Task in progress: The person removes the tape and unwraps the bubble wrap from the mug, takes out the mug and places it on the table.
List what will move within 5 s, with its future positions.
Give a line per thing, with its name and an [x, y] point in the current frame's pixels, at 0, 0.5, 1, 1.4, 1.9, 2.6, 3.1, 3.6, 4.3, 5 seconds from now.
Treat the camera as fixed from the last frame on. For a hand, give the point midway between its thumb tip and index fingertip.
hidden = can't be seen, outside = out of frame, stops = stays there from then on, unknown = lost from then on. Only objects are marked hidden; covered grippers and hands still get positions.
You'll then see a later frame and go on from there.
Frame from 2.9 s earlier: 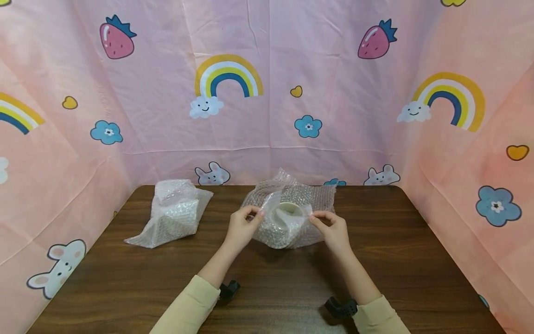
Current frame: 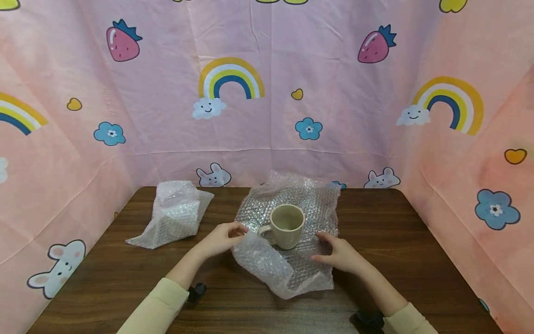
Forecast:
left hand: [238, 235] [236, 242] [237, 244] [239, 247] [239, 251] [238, 256] [239, 262] [241, 264] [243, 268] unknown
right hand: [305, 245] [305, 247] [305, 242] [305, 239] [307, 237] [312, 253] [314, 260] [315, 258] stops

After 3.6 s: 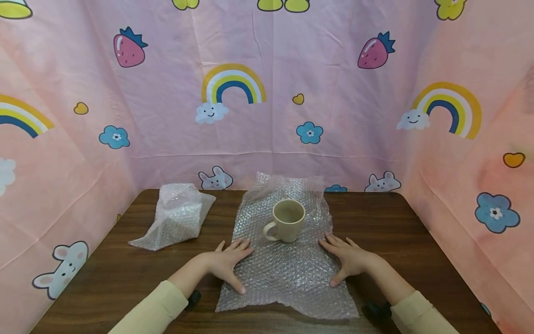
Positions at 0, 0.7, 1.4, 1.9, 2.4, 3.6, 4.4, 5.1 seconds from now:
right hand: [316, 260] [316, 257] [316, 258] [315, 258] [306, 239] [290, 216] [284, 217] [285, 216]

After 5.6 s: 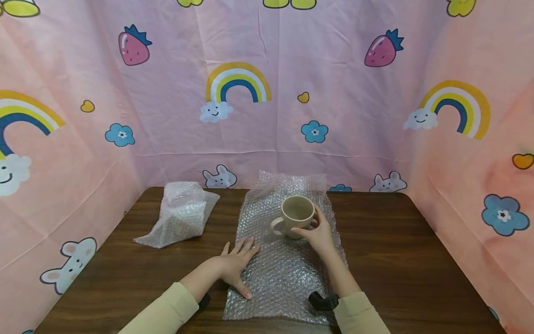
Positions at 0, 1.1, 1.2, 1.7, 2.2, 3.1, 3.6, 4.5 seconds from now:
beige ceramic mug: [297, 216] [325, 208] [328, 207] [342, 206] [356, 207] [370, 213] [373, 216] [373, 219]
right hand: [293, 215] [321, 209] [324, 208] [337, 207] [351, 207] [365, 212] [369, 216] [370, 219]

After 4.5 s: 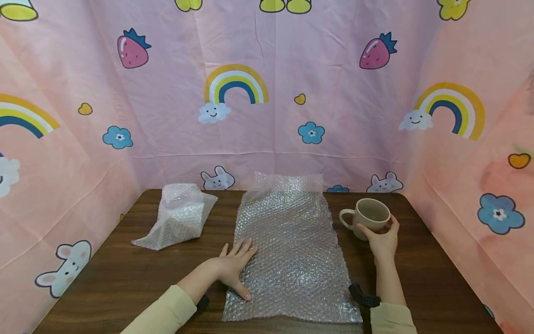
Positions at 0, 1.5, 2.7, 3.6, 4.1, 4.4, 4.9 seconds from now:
right hand: [366, 219] [370, 216] [336, 211] [288, 204] [257, 210] [243, 210] [225, 205]

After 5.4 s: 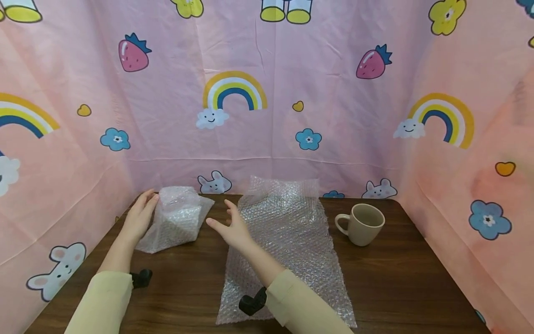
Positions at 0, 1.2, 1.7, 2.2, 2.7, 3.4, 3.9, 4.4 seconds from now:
left hand: [147, 191] [146, 194] [148, 197] [150, 202] [150, 207] [152, 211] [154, 213] [159, 206]
right hand: [208, 209] [191, 206] [192, 204] [186, 209] [186, 215] [185, 221] [186, 225] [192, 218]

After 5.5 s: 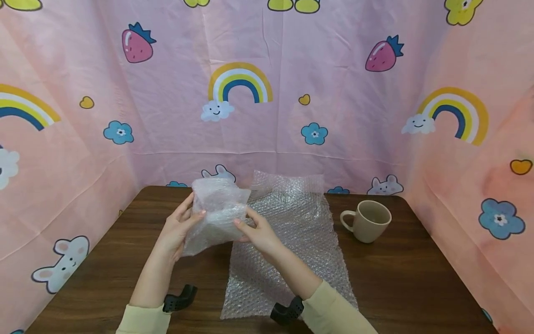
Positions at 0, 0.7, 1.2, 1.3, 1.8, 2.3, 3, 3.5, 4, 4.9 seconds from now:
bubble-wrapped bundle: [216, 215] [244, 215] [269, 215] [274, 216] [286, 221] [289, 220] [293, 224] stops
left hand: [192, 201] [222, 202] [246, 202] [251, 203] [264, 207] [268, 208] [272, 209] [272, 207] [276, 202] [281, 206]
right hand: [226, 213] [256, 216] [279, 217] [283, 218] [295, 222] [298, 224] [301, 226] [309, 220] [311, 211] [304, 214]

